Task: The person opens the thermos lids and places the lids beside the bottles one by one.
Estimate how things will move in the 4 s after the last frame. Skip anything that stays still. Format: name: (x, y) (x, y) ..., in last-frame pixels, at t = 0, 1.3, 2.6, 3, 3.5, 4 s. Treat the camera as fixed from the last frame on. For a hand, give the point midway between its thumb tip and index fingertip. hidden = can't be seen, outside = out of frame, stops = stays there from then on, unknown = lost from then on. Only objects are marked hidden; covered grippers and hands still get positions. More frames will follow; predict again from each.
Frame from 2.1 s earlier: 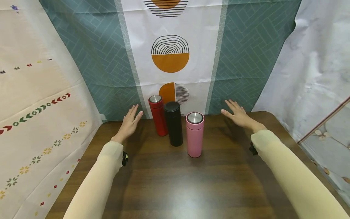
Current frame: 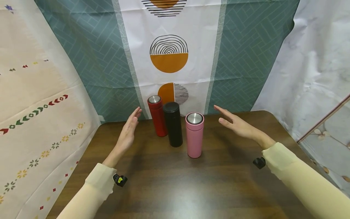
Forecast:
pink thermos bottle: (195, 142) (195, 142) (195, 142) (192, 146) (190, 148) (190, 149)
pink thermos lid with steel top: (195, 120) (195, 120) (194, 120) (192, 124) (189, 126) (190, 126)
left hand: (136, 113) (154, 118) (167, 115) (168, 114) (177, 116) (181, 117)
right hand: (216, 113) (205, 125) (191, 132) (188, 133) (186, 138) (186, 138)

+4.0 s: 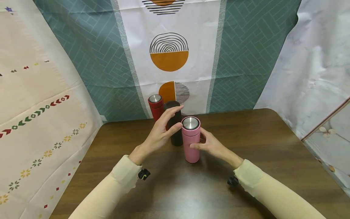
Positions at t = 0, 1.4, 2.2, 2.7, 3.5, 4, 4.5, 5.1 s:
left hand: (181, 116) (192, 124) (192, 125) stops

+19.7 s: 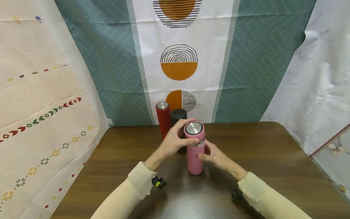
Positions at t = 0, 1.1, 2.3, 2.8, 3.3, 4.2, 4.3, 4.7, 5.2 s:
pink thermos bottle: (196, 159) (196, 158) (217, 144) (238, 132) (258, 126) (270, 124) (271, 125) (268, 124) (268, 124)
pink thermos lid with steel top: (194, 131) (177, 133) (197, 139) (215, 134) (227, 130) (239, 132) (240, 132) (241, 133) (244, 135)
left hand: (195, 130) (177, 131) (196, 137) (215, 133) (228, 129) (240, 132) (240, 132) (242, 133) (243, 133)
right hand: (192, 147) (193, 150) (217, 135) (238, 124) (259, 118) (271, 115) (272, 115) (269, 116) (269, 117)

